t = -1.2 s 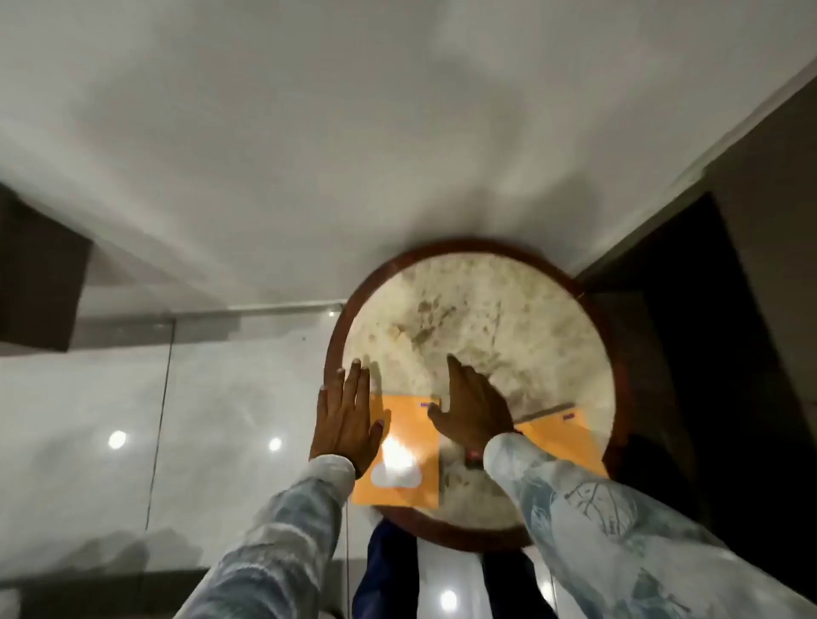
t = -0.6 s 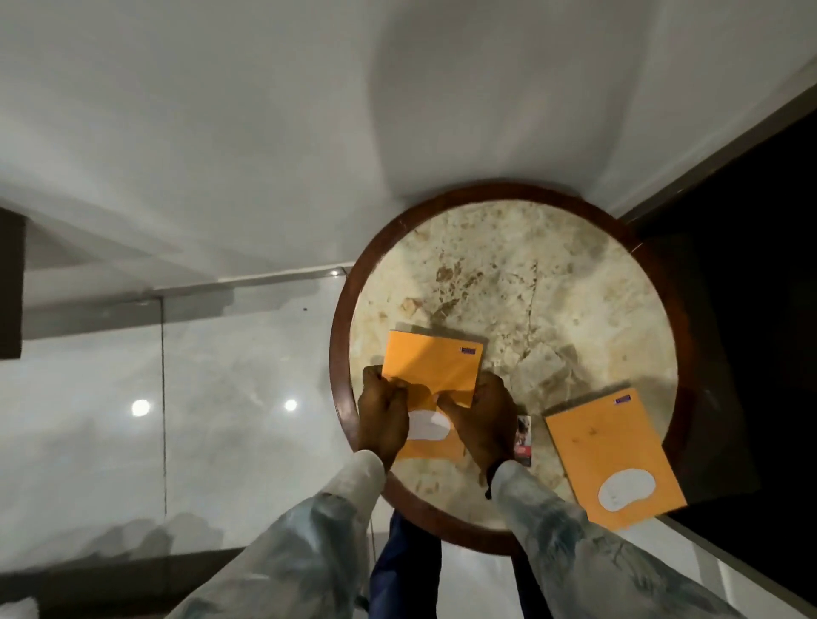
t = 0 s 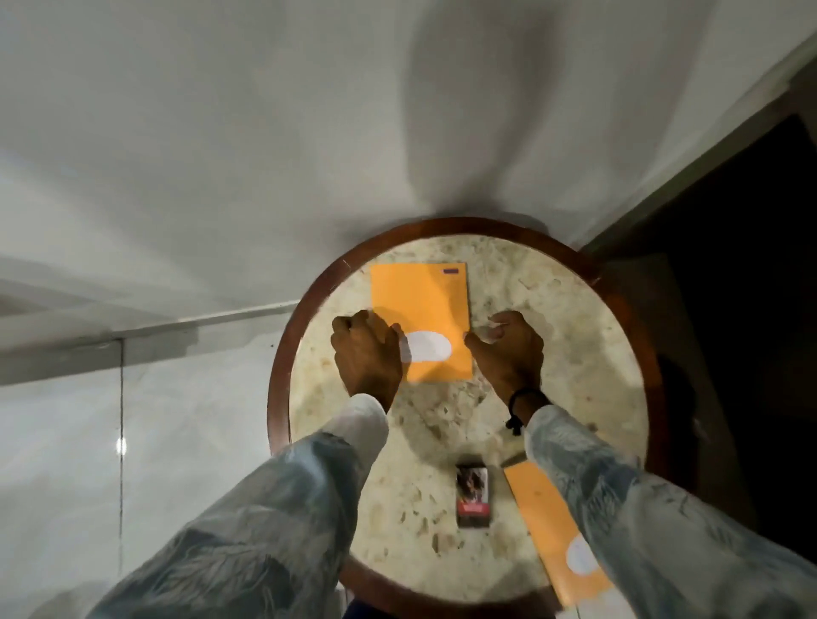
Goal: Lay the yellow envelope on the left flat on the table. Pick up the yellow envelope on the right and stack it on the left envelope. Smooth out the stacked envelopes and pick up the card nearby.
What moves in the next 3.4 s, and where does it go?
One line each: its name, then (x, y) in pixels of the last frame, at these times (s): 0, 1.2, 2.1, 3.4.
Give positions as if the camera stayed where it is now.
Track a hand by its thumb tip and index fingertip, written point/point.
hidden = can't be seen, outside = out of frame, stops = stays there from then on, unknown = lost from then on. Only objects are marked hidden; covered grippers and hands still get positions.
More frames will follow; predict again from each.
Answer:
yellow envelope with white label: (421, 322) (394, 290) hidden hidden
yellow envelope with white label: (557, 530) (465, 323) (424, 284) (418, 313)
small black and red card box: (472, 494) (472, 494) (472, 494) (482, 446)
left hand: (394, 327)/(375, 325) (423, 324)/(403, 325) (390, 313)/(376, 304) (441, 329)/(410, 286)
right hand: (464, 338)/(488, 325) (466, 348)/(498, 337) (458, 288)/(469, 269) (469, 453)/(502, 416)

